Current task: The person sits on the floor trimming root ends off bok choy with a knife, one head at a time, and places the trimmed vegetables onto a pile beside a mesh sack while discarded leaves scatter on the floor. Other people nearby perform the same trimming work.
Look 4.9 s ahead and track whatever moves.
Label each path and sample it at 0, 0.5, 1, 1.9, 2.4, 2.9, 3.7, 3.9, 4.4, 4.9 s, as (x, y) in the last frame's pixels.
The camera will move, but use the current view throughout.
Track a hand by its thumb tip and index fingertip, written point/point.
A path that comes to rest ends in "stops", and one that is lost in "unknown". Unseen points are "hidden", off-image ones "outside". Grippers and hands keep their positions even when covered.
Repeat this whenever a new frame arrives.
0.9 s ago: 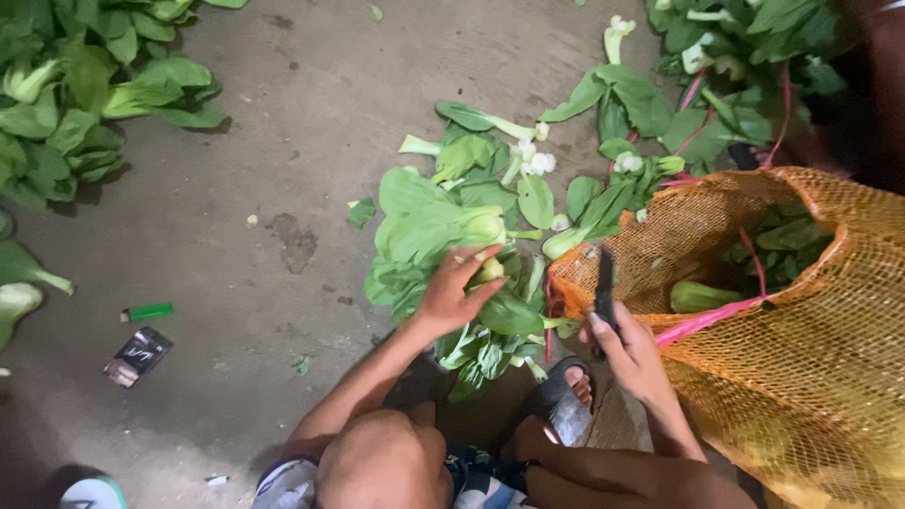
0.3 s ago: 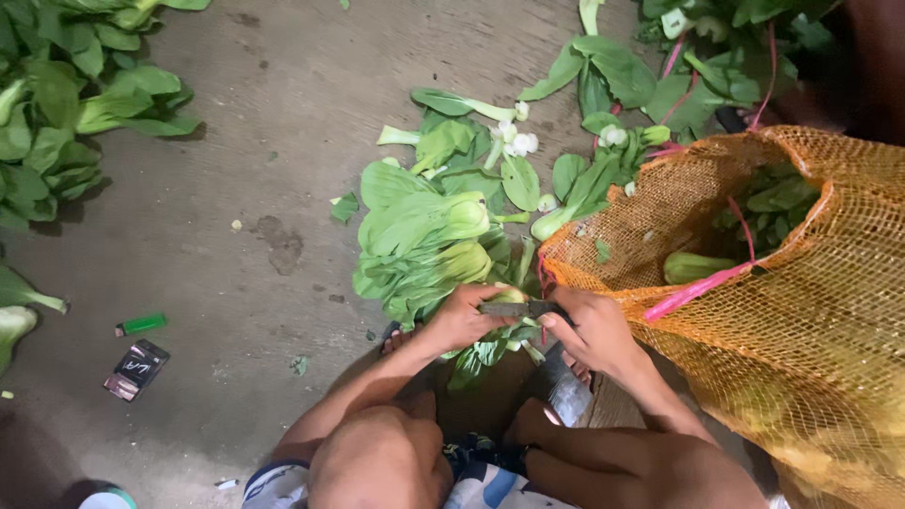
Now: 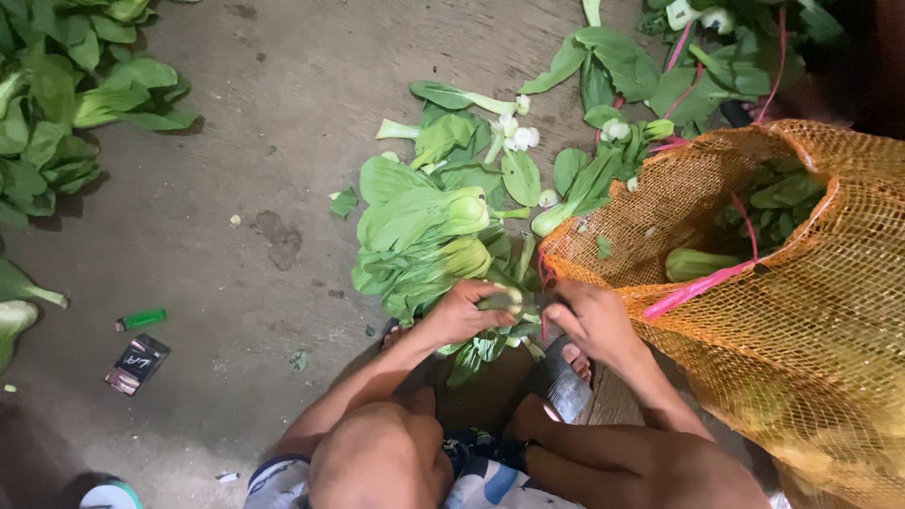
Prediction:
black-handled knife: (534, 307) (542, 284) (582, 232) (576, 254) (521, 306) (543, 304) (569, 268) (605, 234) (579, 229) (559, 263)
small bok choy head: (501, 305) (507, 306) (548, 267) (560, 307) (549, 320) (553, 317) (544, 307) (559, 281) (512, 287) hidden
small bok choy head: hidden hidden (491, 307) (497, 283) (498, 293) (499, 293) (519, 292) (546, 280) (502, 276) hidden
left hand: (513, 322)/(518, 302) (499, 293)/(508, 286) (502, 314)/(505, 321) (514, 296)/(502, 266) (512, 312)/(502, 277) (518, 314)/(503, 283) (508, 301)/(511, 279) (514, 282)/(513, 269) (526, 296)/(530, 284) (381, 187)/(381, 186)
right hand: (546, 312)/(561, 305) (516, 305)/(527, 300) (548, 253)/(555, 249) (546, 305)/(541, 284) (542, 331)/(541, 301) (545, 324)/(550, 301) (531, 309)/(540, 290) (563, 273)/(559, 258) (567, 259)/(560, 254) (553, 284)/(540, 284)

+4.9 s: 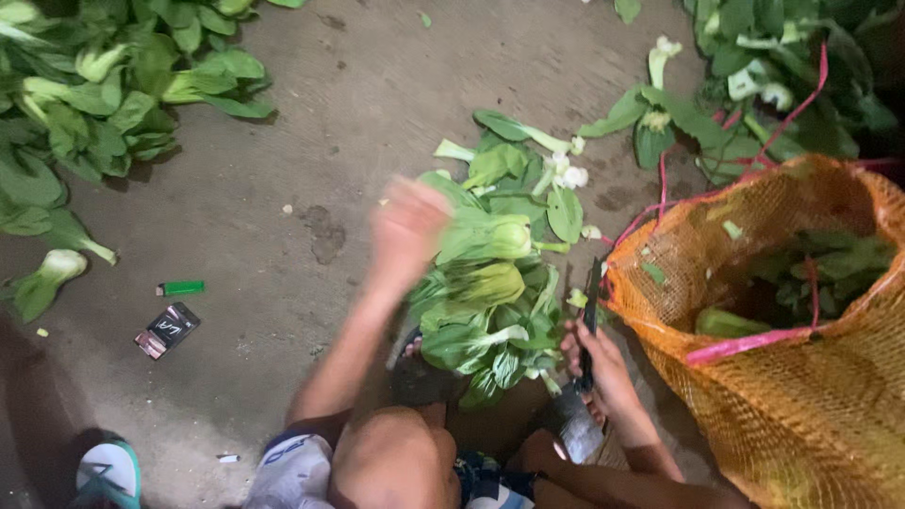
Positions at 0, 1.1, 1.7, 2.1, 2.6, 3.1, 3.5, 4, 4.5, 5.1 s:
black-handled knife: (591, 308) (586, 358) (568, 368) (567, 370) (585, 345) (647, 323) (612, 351) (579, 347) (576, 351) (573, 311)
yellowish bok choy head: (485, 284) (532, 339) (527, 341) (525, 355) (549, 348) (601, 364) (586, 373) (587, 361) (587, 359) (611, 332)
large pale bok choy head: (495, 238) (495, 238) (495, 238) (495, 238) (495, 238) (495, 238) (520, 253) (546, 306) (550, 330) (539, 330)
left hand: (437, 209)/(436, 207) (544, 373)/(557, 322) (533, 377)/(549, 347) (523, 390)/(541, 371) (537, 326)/(559, 307) (541, 276)/(523, 219) (538, 286)/(515, 220) (551, 345)/(547, 273) (555, 381)/(556, 297) (539, 375)/(538, 297)
right hand: (582, 328)/(568, 326) (586, 369)/(584, 357) (588, 347)/(588, 366) (586, 348)/(592, 363) (562, 365)/(565, 332) (621, 382)/(603, 328) (575, 405)/(583, 340) (567, 379)/(592, 322) (559, 376)/(592, 327) (587, 350)/(617, 314)

